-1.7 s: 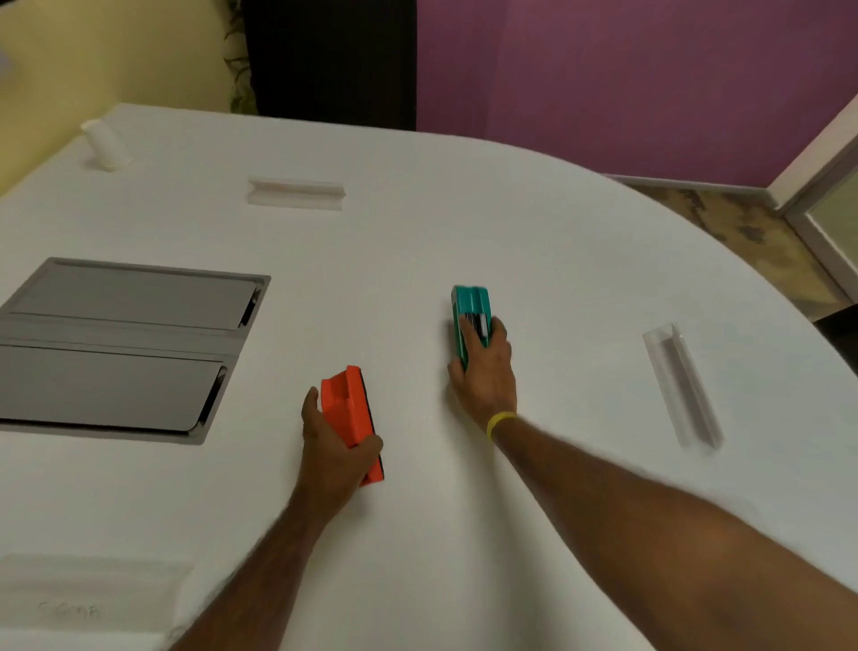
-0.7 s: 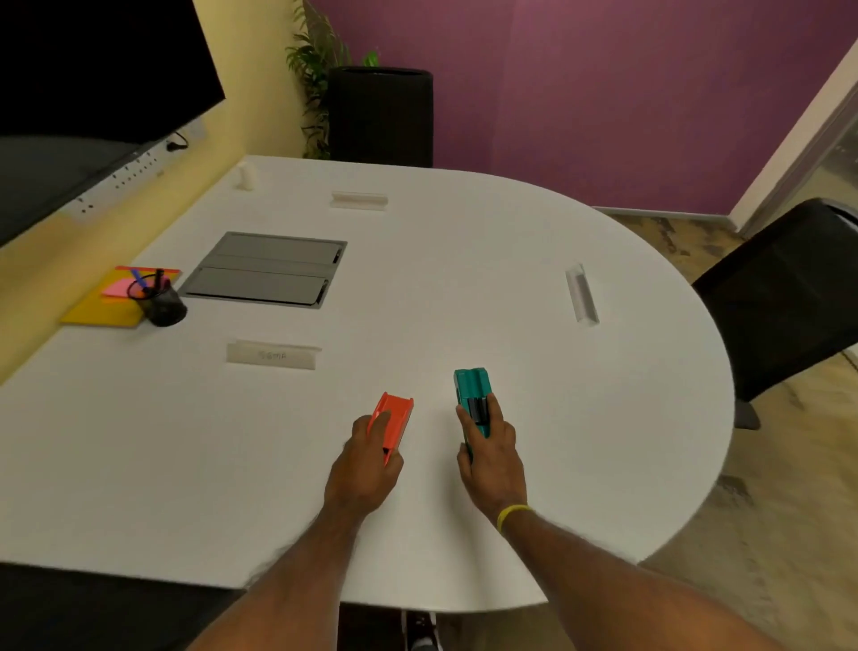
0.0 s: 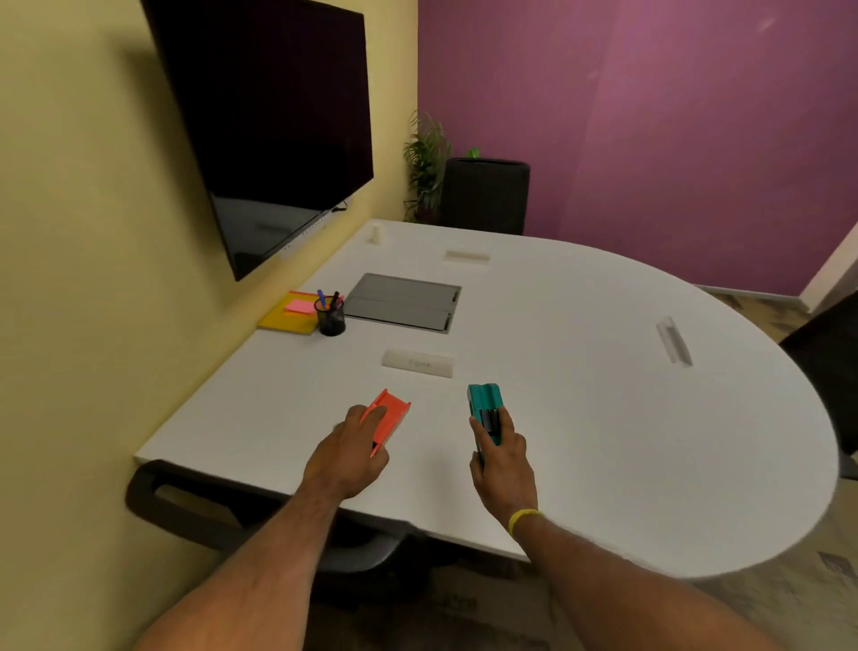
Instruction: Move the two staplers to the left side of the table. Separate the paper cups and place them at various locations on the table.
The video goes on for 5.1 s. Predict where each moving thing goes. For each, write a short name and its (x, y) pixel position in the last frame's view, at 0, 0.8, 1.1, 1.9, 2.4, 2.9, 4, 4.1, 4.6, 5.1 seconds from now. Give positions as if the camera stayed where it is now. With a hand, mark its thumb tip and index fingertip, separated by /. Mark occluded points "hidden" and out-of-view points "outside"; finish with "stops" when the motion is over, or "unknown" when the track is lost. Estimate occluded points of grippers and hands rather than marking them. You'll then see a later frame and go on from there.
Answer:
orange stapler: (386, 417) (222, 375) (224, 366) (257, 346) (264, 344) (257, 348) (257, 348) (257, 348) hidden hidden
teal stapler: (487, 412) (326, 369) (307, 356) (292, 341) (293, 341) (289, 352) (289, 352) (289, 352) hidden hidden
left hand: (384, 443)/(380, 404) (207, 391)/(205, 362) (211, 374)/(211, 351) (254, 351)/(249, 337) (261, 352)/(255, 335) (260, 353)/(248, 333) (312, 400)/(331, 339) (330, 416)/(351, 349) (581, 511)/(588, 421) outside
right hand: (477, 453)/(477, 415) (315, 403)/(317, 375) (294, 384)/(298, 360) (276, 357)/(286, 341) (276, 361)/(288, 342) (277, 366)/(295, 340) (386, 429)/(428, 381) (407, 449)/(453, 399) (666, 575)/(740, 526) outside

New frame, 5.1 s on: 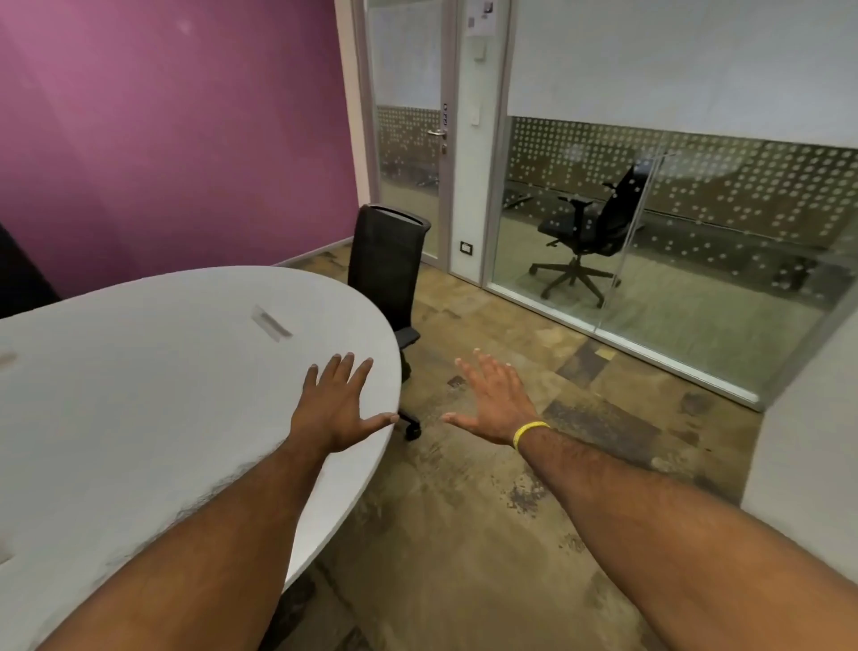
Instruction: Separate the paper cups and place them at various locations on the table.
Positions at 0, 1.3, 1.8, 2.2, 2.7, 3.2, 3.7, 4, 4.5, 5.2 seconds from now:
left hand: (401, 405)/(373, 350) (483, 210)/(464, 194) (438, 184)/(419, 171) (395, 175)/(374, 167) (344, 175)/(320, 173) (277, 185)/(252, 187) (211, 185)/(184, 187) (163, 178)/(135, 180) (65, 184)/(29, 185) outside
right hand: (449, 409)/(466, 353) (500, 218)/(503, 198) (456, 188)/(454, 173) (412, 181)/(407, 168) (357, 176)/(344, 166) (291, 182)/(274, 174) (219, 183)/(198, 174) (168, 177)/(142, 168) (67, 178)/(32, 167) outside

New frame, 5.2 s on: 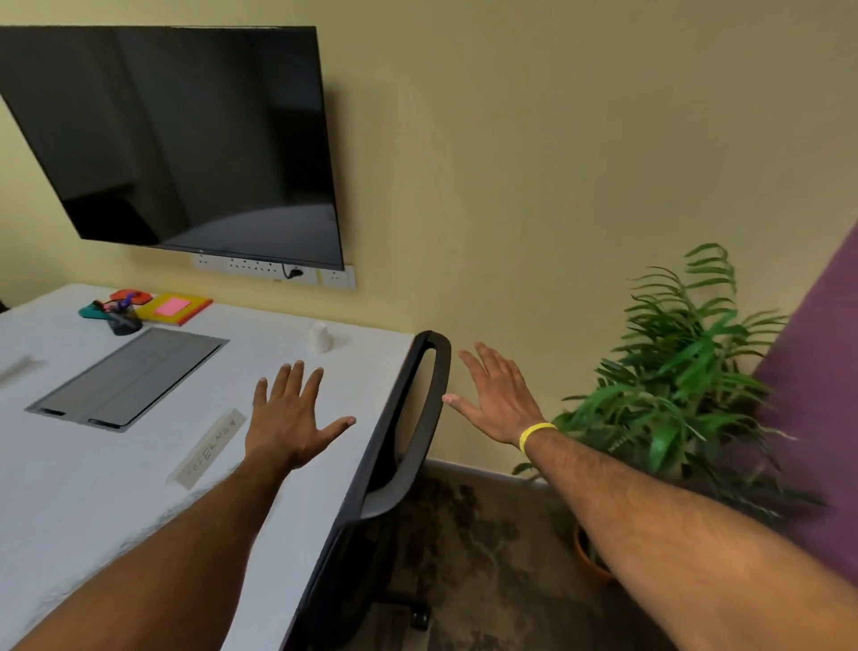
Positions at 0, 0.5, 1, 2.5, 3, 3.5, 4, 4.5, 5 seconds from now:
white paper cup: (319, 337) (319, 337) (319, 337) (302, 331) (254, 360) (166, 503) (90, 610) (31, 587) (122, 525)
left hand: (352, 409)/(316, 365) (335, 361)/(287, 340) (314, 348)/(269, 340) (299, 363)/(251, 372) (249, 391)/(195, 406) (178, 513)/(101, 539) (78, 648)/outside outside outside
right hand: (449, 388)/(465, 345) (401, 317)/(403, 287) (362, 309)/(358, 286) (294, 333)/(297, 333) (243, 365)/(243, 371) (149, 504)/(143, 519) (108, 642)/(25, 614) (39, 617)/outside (103, 553)/(125, 506)

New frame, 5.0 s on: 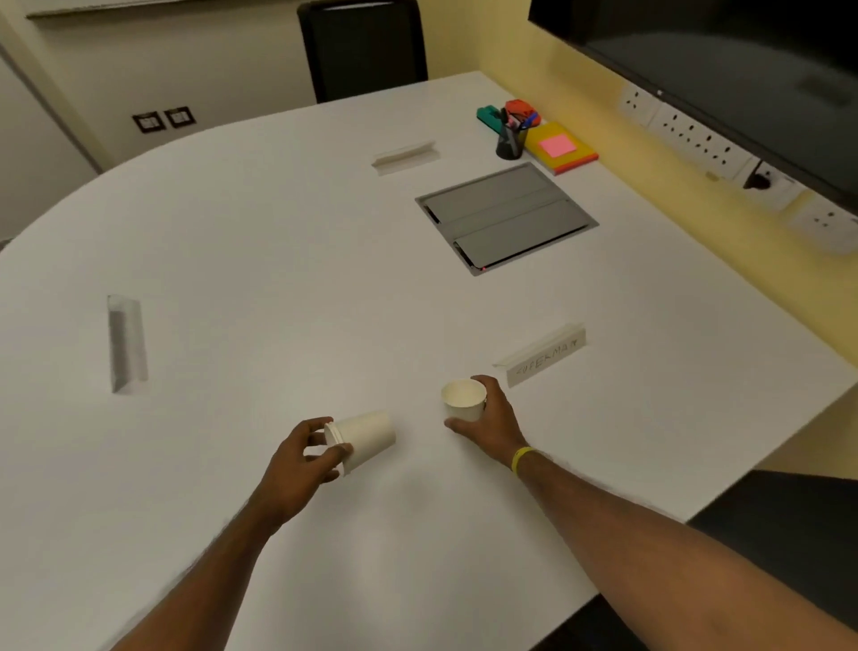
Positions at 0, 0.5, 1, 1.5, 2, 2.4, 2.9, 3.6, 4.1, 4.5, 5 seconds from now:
white paper cup: (365, 439) (350, 460) (329, 465) (55, 597) outside outside outside outside outside outside outside
white paper cup: hidden hidden hidden (11, 601) outside outside outside outside outside outside outside
left hand: (347, 450)/(335, 425) (332, 471)/(322, 442) (306, 482)/(291, 444) outside/(11, 557) outside outside outside outside outside outside outside/(0, 148)
right hand: (446, 423)/(473, 385) (449, 412)/(484, 383) (336, 499)/(350, 434) (30, 635)/(48, 555) outside outside outside outside outside outside outside

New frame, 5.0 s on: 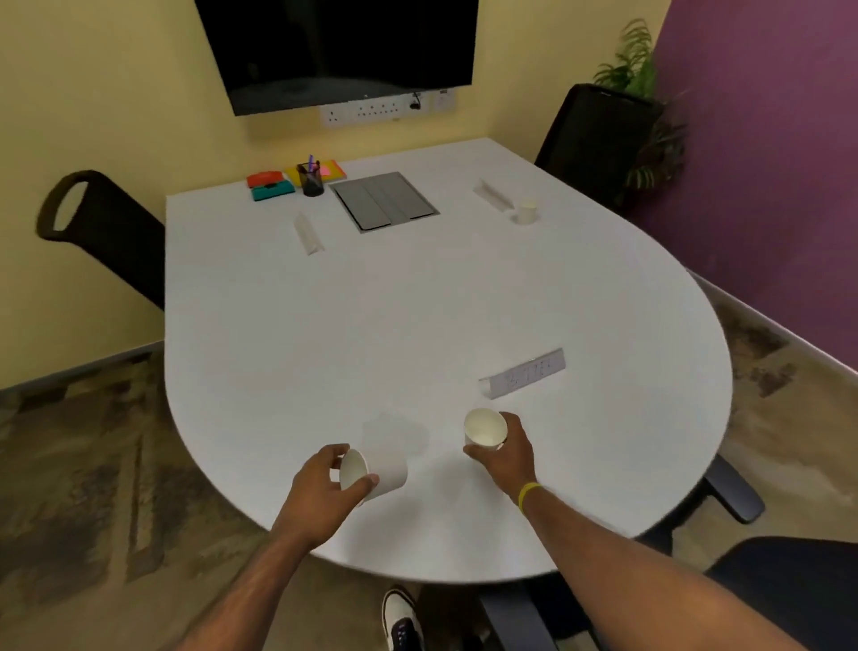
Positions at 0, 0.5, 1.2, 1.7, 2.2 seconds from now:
white paper cup: (485, 431) (471, 398) stops
white paper cup: (374, 471) (355, 395) (287, 352) (257, 320) (303, 272)
left hand: (371, 469)/(346, 438) (355, 396)/(342, 377) (278, 356)/(288, 331) (245, 324)/(265, 295) (227, 270)/(238, 258)
right hand: (464, 447)/(491, 418) (448, 408)/(476, 389) (318, 400)/(346, 367) (247, 335)/(277, 315) (281, 273)/(313, 270)

